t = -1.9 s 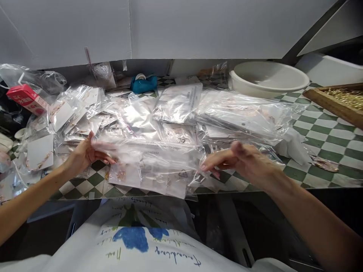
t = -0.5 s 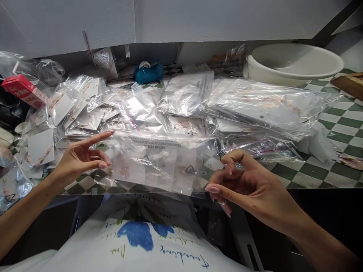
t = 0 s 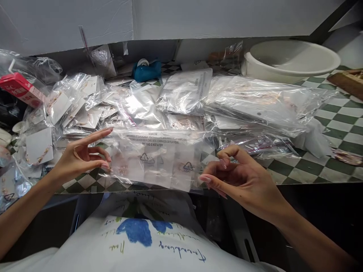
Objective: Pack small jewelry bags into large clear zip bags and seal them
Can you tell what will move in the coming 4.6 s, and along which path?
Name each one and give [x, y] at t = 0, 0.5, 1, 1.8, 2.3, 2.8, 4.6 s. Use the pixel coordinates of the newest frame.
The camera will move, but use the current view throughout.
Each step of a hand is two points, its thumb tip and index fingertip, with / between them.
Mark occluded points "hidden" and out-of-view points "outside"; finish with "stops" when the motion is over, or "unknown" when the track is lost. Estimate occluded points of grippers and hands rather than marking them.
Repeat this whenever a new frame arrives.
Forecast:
large clear zip bag filled with jewelry cards: [154, 159] [155, 158] [153, 157] [163, 160] [184, 175] [161, 80] [209, 85]
left hand: [110, 164]/[112, 131] [115, 146]/[119, 129] [156, 167]/[155, 134] [146, 192]/[160, 144] [155, 195]/[159, 144] [165, 76]/[159, 90] [136, 125]/[146, 128]
right hand: [200, 180]/[225, 170] [201, 169]/[204, 144] [150, 168]/[152, 136] [183, 150]/[176, 129] [220, 127]/[221, 126] [192, 80]/[184, 89] [200, 130]/[193, 122]

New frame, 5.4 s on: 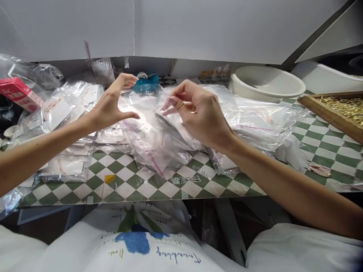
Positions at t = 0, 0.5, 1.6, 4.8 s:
large clear zip bag with warning print: [156, 117] [215, 81] [142, 144] [167, 128]
left hand: [144, 117]/[139, 83] [157, 107]/[156, 106] [147, 172]/[118, 128] [170, 119]/[180, 123]
right hand: [162, 99]/[169, 106] outside/[220, 14] [126, 121]/[113, 127] [158, 121]/[168, 126]

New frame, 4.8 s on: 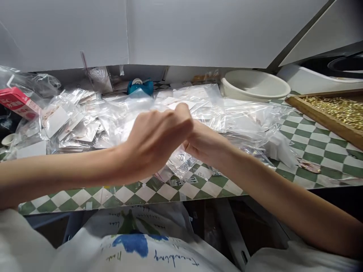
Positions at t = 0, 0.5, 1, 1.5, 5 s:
large clear zip bag with warning print: [162, 132] [166, 130] [166, 157] [157, 164] [163, 154]
stack of small bagged jewelry cards: hidden [124, 133] [124, 159] [108, 159] [113, 185]
left hand: [164, 124]/[174, 127] [231, 202]/[243, 176] [126, 128]/[123, 130] [127, 116]/[123, 117] [117, 162]/[107, 161]
right hand: [153, 126]/[163, 130] [135, 130]/[132, 136] [127, 146]/[139, 152] [118, 162]/[135, 167] unknown

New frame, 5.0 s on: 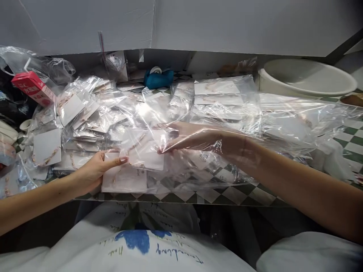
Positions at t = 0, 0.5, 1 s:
large clear zip bag with warning print: [181, 151] [183, 158] [183, 151]
stack of small bagged jewelry cards: [125, 178] [131, 183] [126, 182]
stack of small bagged jewelry cards: hidden [132, 154] [125, 156]
left hand: [131, 156]/[119, 154] [136, 155]/[129, 154] [136, 154]/[127, 148]

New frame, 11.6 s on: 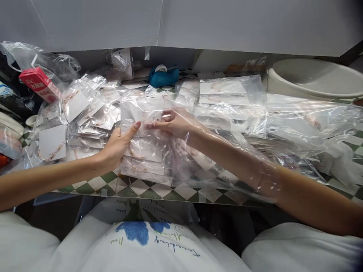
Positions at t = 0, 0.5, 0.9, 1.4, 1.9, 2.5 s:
large clear zip bag with warning print: [190, 147] [183, 90] [257, 59] [202, 62] [200, 74] [193, 99]
stack of small bagged jewelry cards: [141, 116] [136, 110] hidden hidden hidden hidden
right hand: [148, 126]/[153, 127] [218, 75]/[219, 71] unknown

